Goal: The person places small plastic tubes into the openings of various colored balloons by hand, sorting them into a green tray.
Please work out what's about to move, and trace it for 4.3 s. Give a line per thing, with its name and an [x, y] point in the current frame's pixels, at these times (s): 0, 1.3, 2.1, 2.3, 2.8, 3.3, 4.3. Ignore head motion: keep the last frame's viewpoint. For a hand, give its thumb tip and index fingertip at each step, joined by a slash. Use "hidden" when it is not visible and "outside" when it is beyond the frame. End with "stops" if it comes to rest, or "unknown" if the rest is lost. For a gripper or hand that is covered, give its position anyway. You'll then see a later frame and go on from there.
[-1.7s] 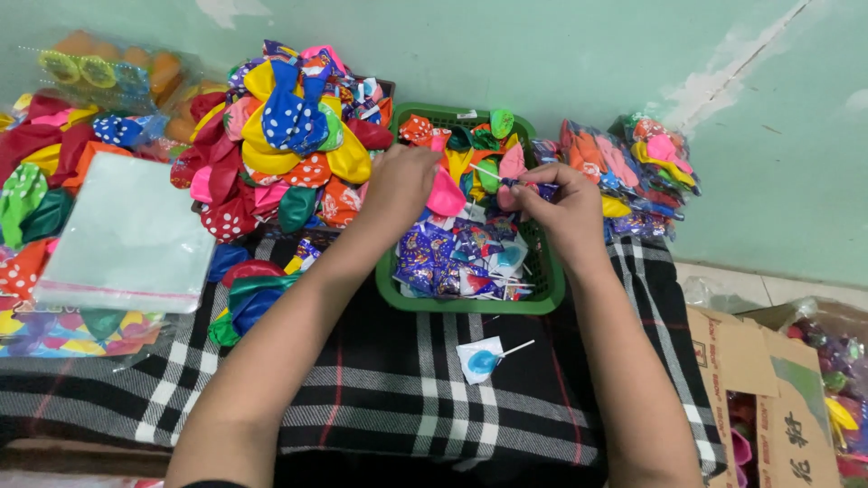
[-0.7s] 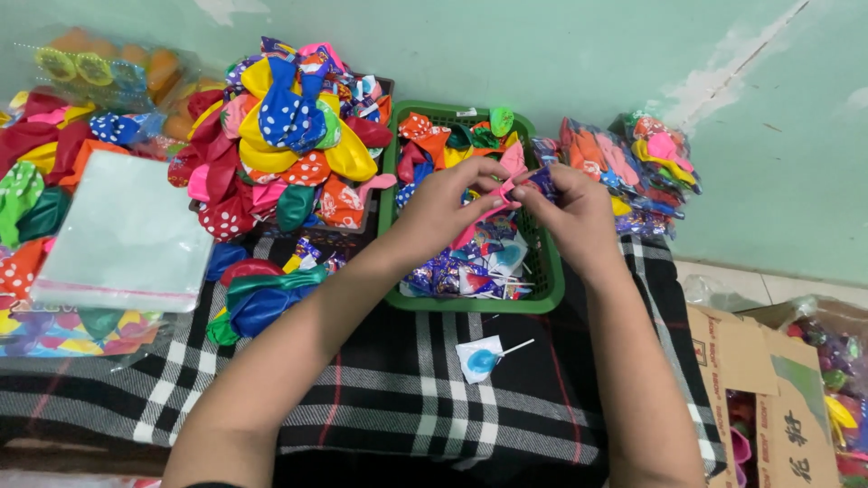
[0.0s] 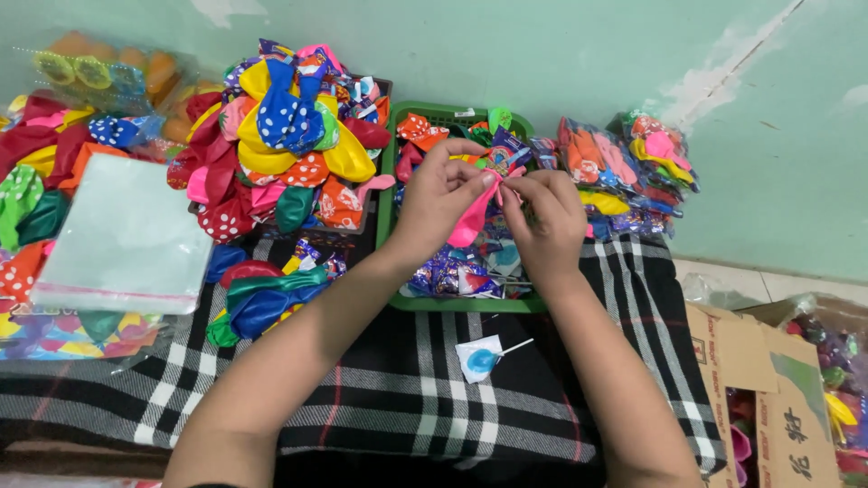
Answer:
pink balloon: [472, 217] [500, 246] [485, 232] [478, 217] [315, 125] [312, 123] [308, 119]
purple wrapped lollipop: [507, 150] [518, 177] [509, 168] [517, 168] [281, 35] hidden hidden
left hand: [489, 180]/[480, 151] [503, 198]/[506, 189] [499, 200]/[491, 151] [501, 198]/[493, 145] [307, 78]/[299, 57] [360, 96]/[358, 73] [455, 200]/[455, 195]
right hand: [504, 180]/[504, 177] [530, 188]/[537, 200] [525, 182]/[537, 167] [520, 178]/[541, 161] [516, 191]/[515, 176] [481, 232]/[473, 215] [493, 208]/[476, 180]

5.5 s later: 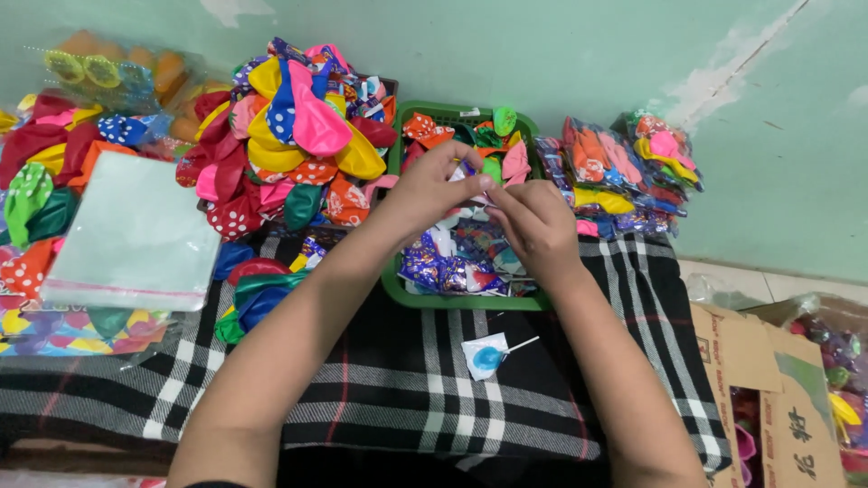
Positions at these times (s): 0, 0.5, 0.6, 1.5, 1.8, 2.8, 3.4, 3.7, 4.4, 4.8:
blue polka-dot balloon: hidden hidden hidden [461, 197] [478, 194] [477, 210] [476, 222] [476, 214] [469, 226] [478, 215]
purple wrapped lollipop: [468, 182] [475, 182] [475, 184] [498, 173] [511, 165] [578, 143] [554, 157] [533, 165] [520, 163] [514, 147]
left hand: [486, 183]/[478, 165] [479, 184]/[486, 155] [478, 185]/[483, 155] [458, 188]/[461, 179] [471, 172]/[473, 177] [483, 190]/[487, 173] [496, 201]/[499, 174] [497, 188]/[496, 155] [492, 186]/[482, 145] [489, 178]/[479, 153]
right hand: [491, 202]/[488, 181] [501, 186]/[512, 184] [494, 185]/[500, 182] [495, 194]/[493, 193] [505, 183]/[500, 182] [562, 168]/[558, 166] [535, 181]/[535, 174] [509, 187]/[511, 186] [500, 189]/[506, 200] [500, 183]/[503, 177]

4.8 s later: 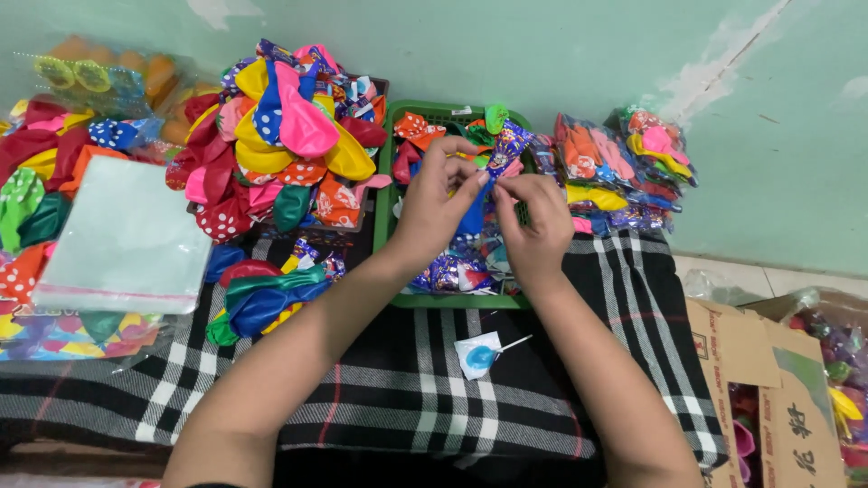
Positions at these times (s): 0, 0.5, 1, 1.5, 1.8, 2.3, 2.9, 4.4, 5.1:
blue polka-dot balloon: [473, 214] [483, 235] [500, 240] [478, 241] [472, 251] [449, 204] hidden [280, 111] [280, 111]
purple wrapped lollipop: [509, 146] [520, 158] [522, 166] [508, 174] [497, 188] [481, 147] hidden hidden hidden
red lollipop in purple wrapper: hidden hidden hidden hidden hidden hidden hidden [477, 194] [480, 171]
left hand: [484, 177]/[475, 152] [494, 191]/[488, 165] [494, 189]/[502, 180] [491, 195]/[491, 186] [481, 186]/[481, 176] [477, 177]/[474, 148] [325, 107]/[278, 59] [465, 182]/[469, 182] [475, 188]/[472, 184]
right hand: [495, 183]/[498, 177] [516, 182]/[519, 184] [525, 182]/[529, 185] [517, 190]/[517, 195] [505, 200]/[507, 209] [522, 177]/[521, 176] [494, 206]/[492, 199] [482, 207]/[479, 201] [487, 193]/[496, 180]

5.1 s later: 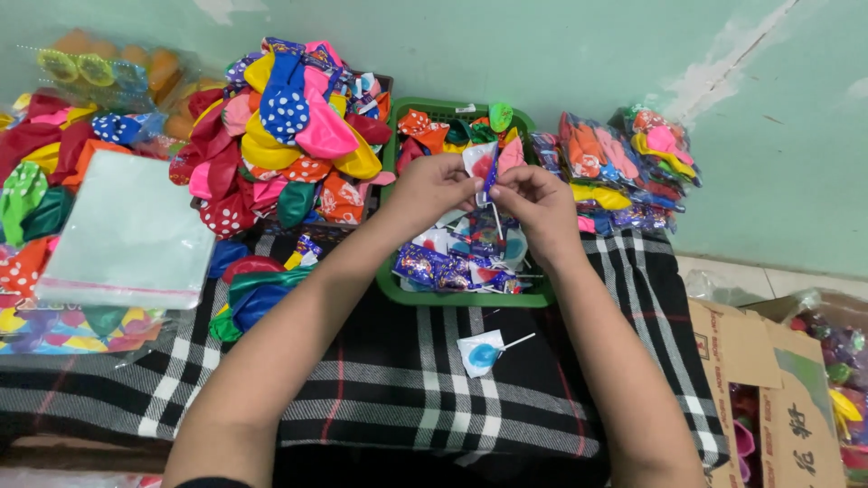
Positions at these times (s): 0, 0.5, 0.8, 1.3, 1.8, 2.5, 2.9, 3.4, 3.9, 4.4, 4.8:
yellow balloon: [456, 163] [456, 163] [456, 163] [456, 163] [455, 161] [474, 216] [476, 228] [475, 223] [475, 224] [482, 229] [490, 235]
red lollipop in purple wrapper: [483, 168] [502, 161] [494, 163] [502, 166] [528, 156] [596, 140] [541, 154] [532, 164] [510, 143] [530, 154] [518, 165]
left hand: [478, 185]/[475, 182] [489, 192]/[479, 146] [495, 192]/[478, 144] [480, 188]/[475, 130] [438, 202]/[456, 190] [491, 199]/[488, 186] [497, 195]/[497, 182] [500, 187]/[504, 183] [497, 183]/[498, 175] [508, 197]/[504, 188] [499, 199]/[503, 196]
right hand: [489, 190]/[498, 178] [506, 180]/[515, 172] [502, 179]/[501, 176] [494, 187]/[498, 187] [517, 173]/[520, 183] [577, 155]/[577, 166] [519, 178]/[522, 177] [509, 181]/[511, 182] [514, 174]/[519, 167] [534, 174]/[536, 175] [528, 178]/[526, 182]

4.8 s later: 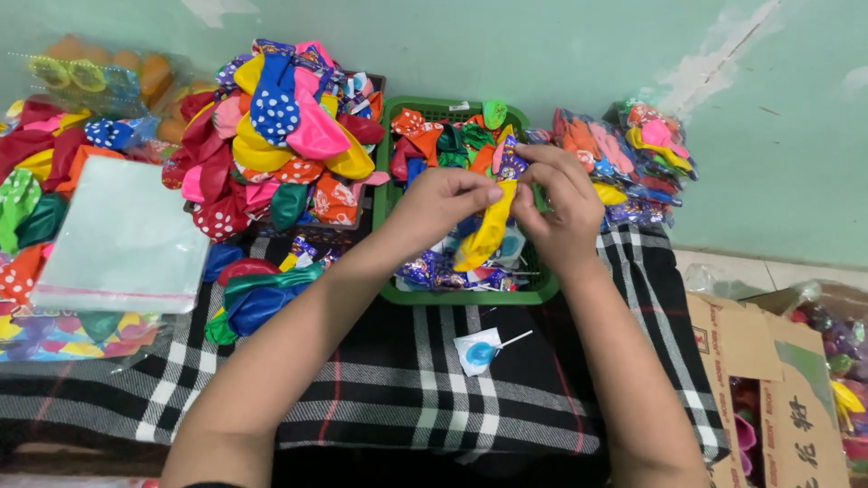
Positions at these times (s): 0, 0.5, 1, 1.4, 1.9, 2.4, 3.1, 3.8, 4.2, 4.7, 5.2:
yellow balloon: [486, 233] [491, 237] [477, 237] [336, 71] [312, 92] [289, 112] stops
red lollipop in purple wrapper: [513, 163] [506, 164] [515, 163] [345, 41] hidden hidden hidden hidden hidden hidden hidden
blue lollipop in purple wrapper: hidden hidden hidden hidden hidden hidden [470, 211] [477, 204] [483, 195] [490, 184] [496, 174]
left hand: [494, 197]/[499, 193] [495, 188]/[494, 181] [497, 195]/[490, 144] [338, 78]/[323, 26] [277, 55]/[252, 17] [463, 192]/[462, 171] [450, 203]/[449, 198] [463, 217]/[466, 203] [461, 217]/[479, 166] [477, 212]/[491, 151] [455, 213]/[445, 217]
right hand: [522, 176]/[521, 179] [518, 183]/[521, 188] [525, 177]/[531, 180] [515, 184]/[516, 175] [497, 189]/[493, 183] [503, 253]/[485, 230] [489, 229]/[488, 213] [482, 200]/[479, 188] [471, 204]/[467, 200] [485, 215]/[480, 209] [520, 186]/[519, 181]

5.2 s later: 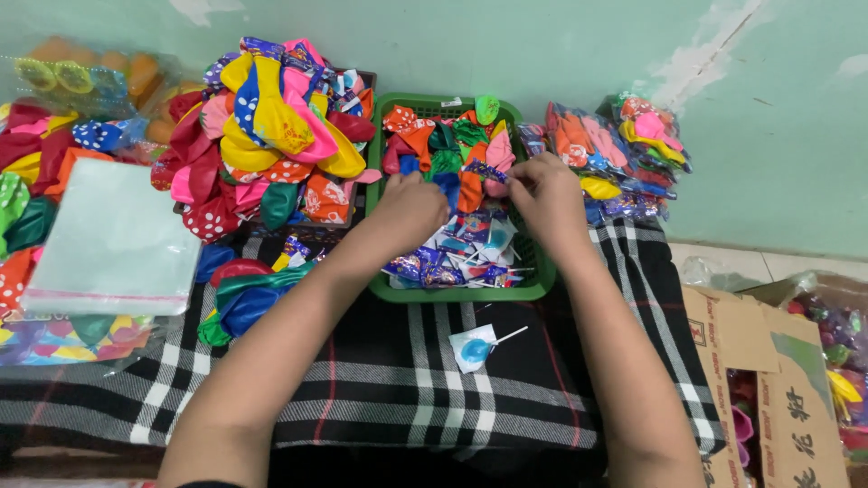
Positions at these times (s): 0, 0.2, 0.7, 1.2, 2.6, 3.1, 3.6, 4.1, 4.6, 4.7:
dark blue balloon: [446, 188] [458, 192] [472, 173] [468, 193] [472, 220] [471, 215] [478, 236] [477, 262] [453, 231] [460, 240]
blue lollipop in purple wrapper: [488, 172] [516, 141] [572, 126] [531, 139] [507, 153] [511, 146] [492, 155] [495, 170] stops
left hand: [448, 212]/[439, 217] [439, 192]/[471, 187] [467, 180]/[471, 170] [480, 183]/[478, 174] [475, 174]/[487, 178] [486, 187]/[489, 175] [487, 201]/[486, 193] [488, 203]/[487, 196] [490, 200]/[483, 156] [492, 197]/[485, 144]
right hand: [512, 184]/[511, 179] [514, 169]/[512, 160] [550, 152]/[553, 153] [514, 169]/[518, 167] [509, 168]/[512, 167] [507, 173]/[511, 173] [497, 183]/[501, 183] stops

